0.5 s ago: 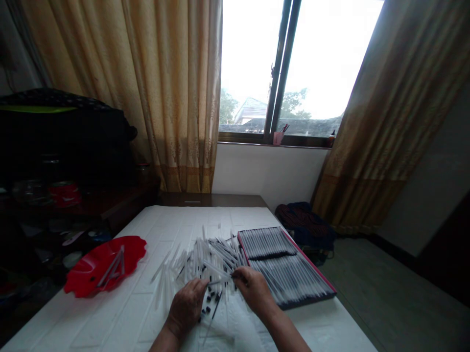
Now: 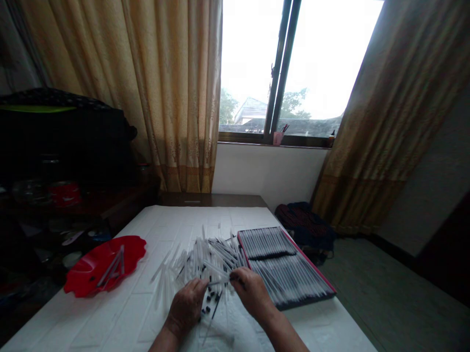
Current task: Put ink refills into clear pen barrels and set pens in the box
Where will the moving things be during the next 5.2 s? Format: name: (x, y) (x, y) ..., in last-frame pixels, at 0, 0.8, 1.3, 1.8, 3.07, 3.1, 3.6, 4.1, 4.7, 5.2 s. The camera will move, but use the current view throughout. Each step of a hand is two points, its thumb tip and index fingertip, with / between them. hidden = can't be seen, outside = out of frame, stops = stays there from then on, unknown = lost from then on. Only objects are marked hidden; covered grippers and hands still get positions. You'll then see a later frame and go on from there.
clear pen with black refill: (220, 282) (220, 285) (221, 284) (221, 284) (223, 288) (223, 288) (222, 287) (222, 287) (230, 274) (228, 276)
left hand: (203, 289)/(210, 282) (203, 288)/(211, 284) (203, 289)/(211, 284) (202, 289)/(211, 285) (208, 289)/(209, 287) (208, 288)/(209, 287) (207, 288)/(208, 288) (208, 287)/(208, 286) (202, 325)/(206, 326) (189, 273)/(194, 272)
right hand: (235, 281)/(228, 280) (232, 273)/(234, 298) (232, 276)/(234, 291) (232, 282)/(230, 288) (238, 282)/(235, 292) (238, 282)/(235, 292) (238, 281)/(235, 290) (236, 282)/(234, 289) (237, 281)/(239, 285) (239, 283)/(238, 276)

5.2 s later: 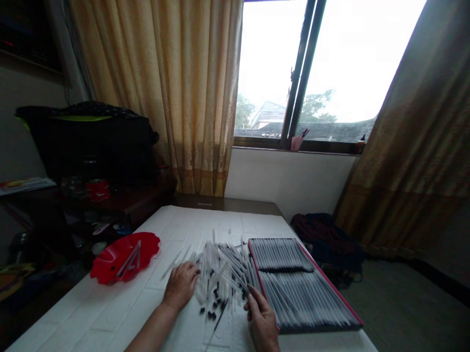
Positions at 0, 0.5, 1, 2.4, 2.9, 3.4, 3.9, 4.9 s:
clear pen with black refill: (236, 284) (235, 283) (234, 283) (222, 298) (221, 300) (225, 293) (298, 294) (284, 294)
left hand: (198, 275)/(202, 274) (192, 279)/(201, 278) (195, 282)/(202, 278) (211, 283)/(209, 285) (214, 282)/(212, 290) (207, 277)/(207, 281) (208, 283)/(206, 280) (199, 287)/(202, 279)
right hand: (248, 293)/(247, 286) (247, 293)/(246, 287) (244, 295)/(245, 291) (232, 308)/(226, 303) (230, 309)/(226, 307) (236, 307)/(229, 297) (304, 295)/(300, 293) (289, 296)/(283, 294)

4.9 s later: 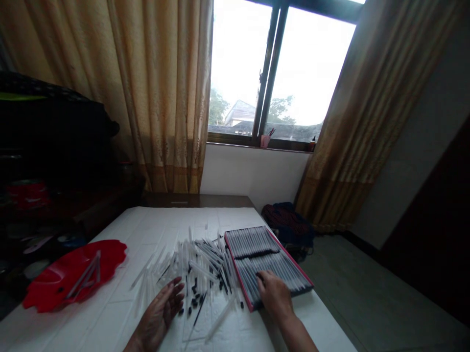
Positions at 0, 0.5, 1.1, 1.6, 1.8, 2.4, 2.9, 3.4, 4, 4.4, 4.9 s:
clear pen barrel: (220, 319) (214, 318) (223, 290) (227, 285) (226, 286) (229, 292) (227, 296) (228, 296) (232, 282) (228, 283) (218, 290)
left hand: (175, 289)/(178, 280) (176, 289)/(178, 280) (189, 295)/(187, 290) (189, 298)/(190, 297) (191, 295)/(190, 296) (189, 286)/(187, 282) (187, 284)/(186, 287) (190, 278)/(188, 271) (185, 303)/(188, 304) (184, 303)/(187, 305) (197, 284)/(201, 284)
right hand: (261, 278)/(256, 278) (224, 311)/(219, 315) (222, 289)/(222, 290) (222, 284)/(224, 290) (222, 283)/(224, 290) (226, 287)/(225, 291) (225, 290)/(225, 293) (226, 290)/(225, 291) (230, 277)/(228, 279) (228, 279)/(226, 279) (213, 287)/(214, 290)

